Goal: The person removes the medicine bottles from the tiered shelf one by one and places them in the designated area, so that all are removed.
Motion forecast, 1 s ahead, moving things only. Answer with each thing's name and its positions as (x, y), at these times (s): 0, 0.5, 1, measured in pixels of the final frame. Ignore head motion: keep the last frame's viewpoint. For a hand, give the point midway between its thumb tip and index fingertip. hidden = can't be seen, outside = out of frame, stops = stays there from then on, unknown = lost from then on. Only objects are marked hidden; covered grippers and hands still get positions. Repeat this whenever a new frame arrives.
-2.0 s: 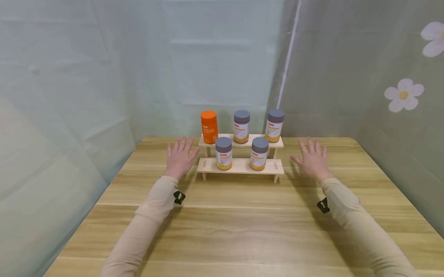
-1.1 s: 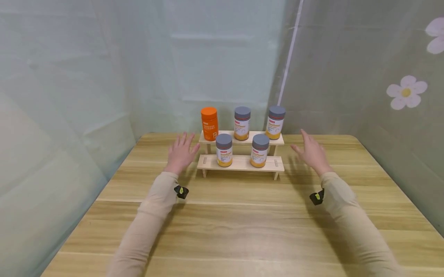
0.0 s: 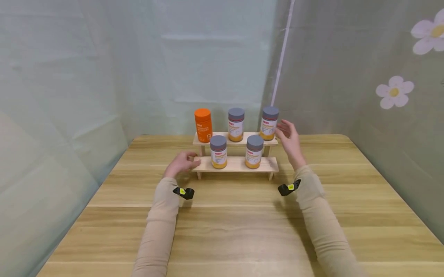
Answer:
right hand: (272, 124) (266, 126) (262, 123)

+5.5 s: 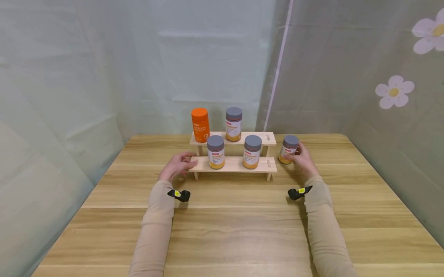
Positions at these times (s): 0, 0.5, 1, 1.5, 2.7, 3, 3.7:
right hand: (281, 149) (290, 137) (299, 130) (292, 129) (258, 124) (255, 123) (242, 116)

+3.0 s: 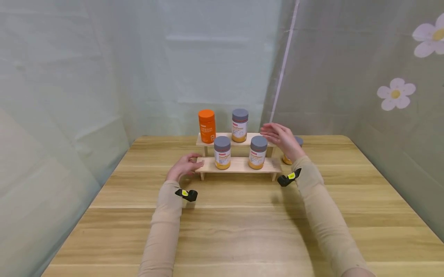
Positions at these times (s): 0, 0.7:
right hand: (260, 124) (247, 117)

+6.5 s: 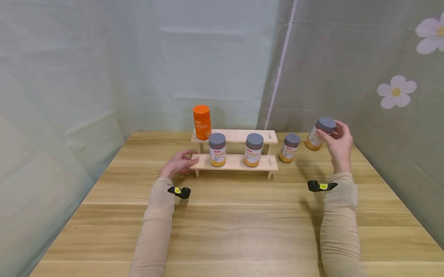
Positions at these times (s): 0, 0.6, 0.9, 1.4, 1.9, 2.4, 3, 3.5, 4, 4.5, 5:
white and yellow medicine bottle with gray cap: (320, 134) (316, 143) (314, 146) (312, 149) stops
right hand: (318, 125) (314, 134) (310, 138) (311, 142) (309, 142) (310, 141) (314, 131) (311, 129) (304, 127) (287, 122) (270, 114)

